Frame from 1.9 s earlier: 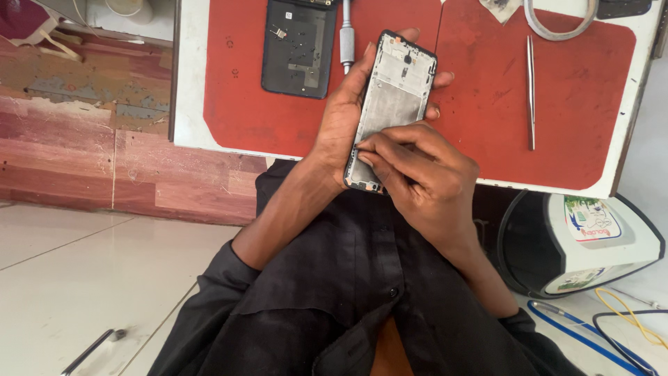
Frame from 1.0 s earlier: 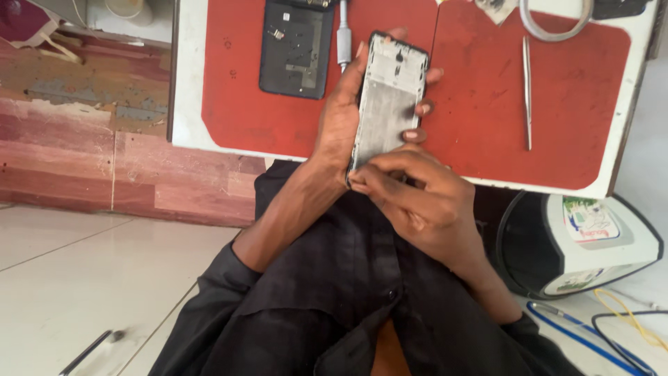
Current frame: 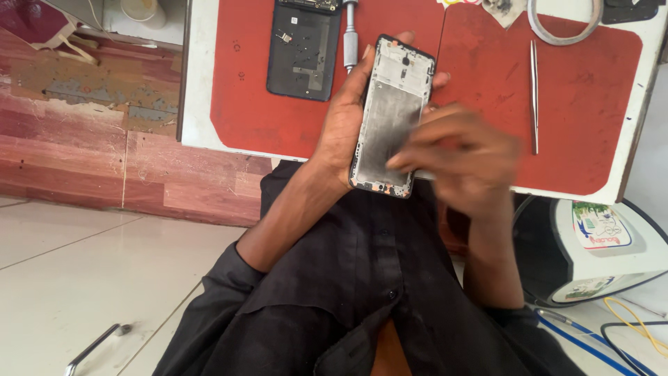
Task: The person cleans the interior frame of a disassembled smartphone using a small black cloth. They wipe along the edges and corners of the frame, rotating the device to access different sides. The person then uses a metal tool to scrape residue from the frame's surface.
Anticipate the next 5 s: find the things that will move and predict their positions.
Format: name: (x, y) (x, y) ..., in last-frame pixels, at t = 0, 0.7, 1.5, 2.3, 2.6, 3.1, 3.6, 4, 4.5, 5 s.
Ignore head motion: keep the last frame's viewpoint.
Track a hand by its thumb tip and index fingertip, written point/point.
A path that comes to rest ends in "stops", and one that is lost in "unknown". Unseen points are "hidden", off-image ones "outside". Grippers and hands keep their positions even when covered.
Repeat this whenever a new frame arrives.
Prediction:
smartphone inner frame: (392, 116) (381, 132) (405, 181) (409, 258) (478, 134) (493, 165) (499, 183) (506, 188) (523, 178) (500, 137)
left hand: (361, 50)/(409, 35) (358, 55)/(419, 46) (367, 72)/(452, 72) (360, 139)/(494, 117) (363, 90)/(442, 17) (515, 266)/(419, 12) (507, 276)/(434, 15) (508, 279)/(461, 25) (532, 246)/(437, 18) (498, 195)/(388, 6)
right hand: (413, 149)/(400, 158) (541, 110)/(533, 126) (515, 141)/(501, 154) (563, 248)/(534, 242) (593, 165)/(563, 120) (624, 210)/(580, 169) (642, 189)/(639, 155) (568, 230)/(614, 220) (522, 242)/(651, 202) (660, 159)/(623, 166)

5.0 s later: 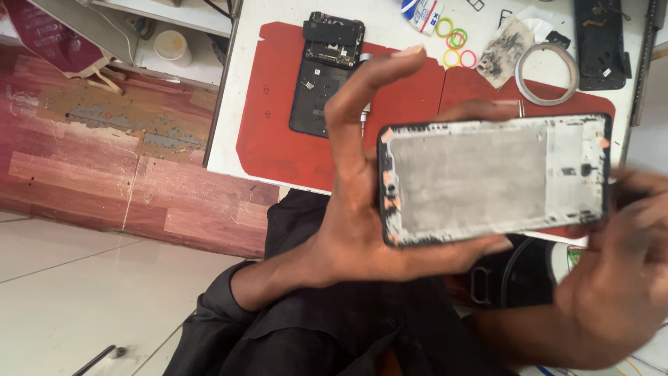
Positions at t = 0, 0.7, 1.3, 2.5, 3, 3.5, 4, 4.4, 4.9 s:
smartphone inner frame: (495, 180) (486, 178) (485, 190) (475, 194) (479, 194) (470, 198) stops
small black cleaning cloth: hidden (419, 164) (413, 191) (407, 187) (408, 188) (407, 186) (407, 190) (402, 204) (416, 181)
left hand: (494, 232)/(399, 66) (480, 233)/(430, 93) (484, 241)/(459, 107) (468, 241)/(455, 125) (479, 239)/(459, 128) (464, 236)/(459, 127) (467, 248)/(461, 140) stops
right hand: (642, 210)/(611, 215) (435, 162)/(450, 143) (430, 188)/(440, 167) (419, 186)/(429, 162) (417, 184)/(427, 161) (418, 186)/(427, 166) (417, 191)/(427, 168) (413, 204)/(415, 182) (425, 188)/(437, 161)

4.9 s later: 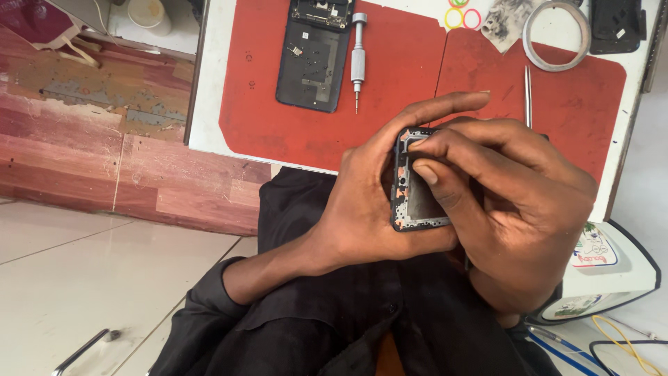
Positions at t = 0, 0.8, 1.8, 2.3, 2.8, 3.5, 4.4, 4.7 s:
small black cleaning cloth: (413, 156) (412, 150) (413, 163) (413, 169) (412, 178) (406, 180) (400, 185) (411, 175)
left hand: (467, 228)/(460, 110) (471, 229)/(458, 113) (460, 239)/(465, 116) (467, 235)/(463, 122) (464, 237)/(467, 125) (463, 226)/(455, 110) (461, 227)/(450, 125) (457, 227)/(454, 130)
right hand: (423, 163)/(435, 134) (423, 158)/(441, 130) (418, 190)/(421, 170) (423, 170)/(434, 145) (425, 178)/(437, 156) (419, 188)/(427, 160) (411, 193)/(421, 168) (416, 181)/(431, 155)

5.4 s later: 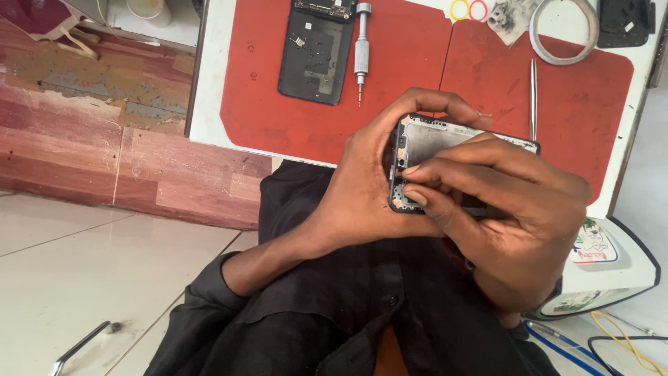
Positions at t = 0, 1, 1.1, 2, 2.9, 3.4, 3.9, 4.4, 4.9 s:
smartphone inner frame: (463, 169) (458, 167) (457, 165) (454, 184) (450, 173) (443, 171) (415, 174) (412, 176) (407, 180)
small black cleaning cloth: (402, 181) (400, 177) (400, 176) hidden hidden (455, 160) (434, 94) (426, 95) (410, 111)
left hand: (460, 222)/(452, 125) (458, 217)/(449, 120) (454, 213)/(446, 115) (451, 231)/(450, 119) (444, 224)/(446, 121) (455, 214)/(421, 63) (380, 136)/(417, 67) (379, 133)/(422, 72) (383, 138)/(422, 69)
right hand: (410, 185)/(422, 161) (410, 182)/(420, 161) (406, 181)/(416, 160) (405, 220)/(403, 196) (401, 191)/(409, 169) (463, 162)/(476, 141) (436, 109)/(456, 83) (425, 104)/(447, 81) (417, 109)/(430, 89)

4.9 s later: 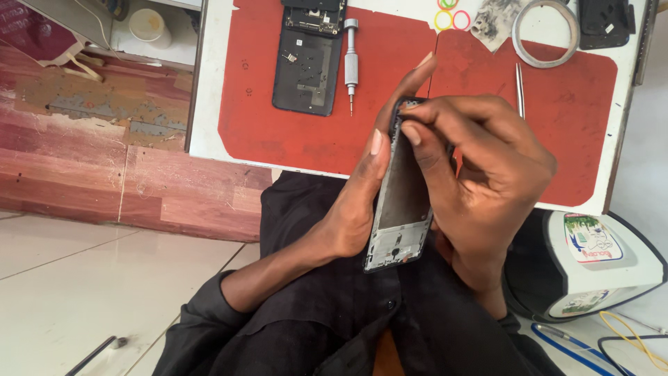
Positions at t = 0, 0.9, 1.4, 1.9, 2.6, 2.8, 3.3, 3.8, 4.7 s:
smartphone inner frame: (404, 186) (403, 193) (405, 194) (407, 195) (409, 194) (409, 194) (407, 197) (416, 196) (415, 182)
small black cleaning cloth: (404, 119) (414, 113) (418, 113) (412, 122) (413, 125) (429, 119) (413, 131) hidden hidden
left hand: (378, 146)/(413, 78) (382, 146)/(433, 84) (382, 142)/(428, 93) (380, 153)/(420, 94) (390, 135)/(431, 95) (384, 142)/(432, 94) (386, 146)/(436, 95) (367, 127)/(438, 96) (367, 163)/(411, 91)
right hand: (410, 117)/(422, 97) (416, 120)/(435, 102) (422, 120)/(436, 98) (418, 123)/(430, 108) (420, 121)/(432, 106) (431, 121)/(446, 103) (419, 129)/(433, 116) (599, 149)/(594, 124) (498, 119)/(505, 120)

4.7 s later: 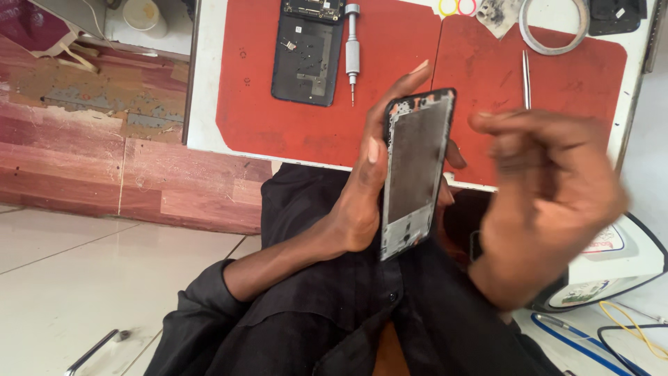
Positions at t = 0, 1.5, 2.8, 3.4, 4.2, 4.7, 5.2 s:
smartphone inner frame: (415, 173) (409, 168) (411, 173) (406, 180) (398, 153) (408, 159) (400, 161)
small black cleaning cloth: hidden (417, 123) (411, 129) (396, 145) (414, 118) (426, 101) (404, 83)
left hand: (367, 154)/(412, 79) (383, 168)/(415, 100) (386, 155)/(423, 92) (384, 125)/(425, 79) (357, 91)/(411, 62) (361, 102)/(414, 64) (362, 110)/(409, 73)
right hand: (502, 108)/(509, 109) (421, 134)/(428, 118) (411, 135)/(422, 119) (400, 146)/(409, 131) (373, 237)/(367, 224) (426, 112)/(443, 84) (406, 96)/(419, 75)

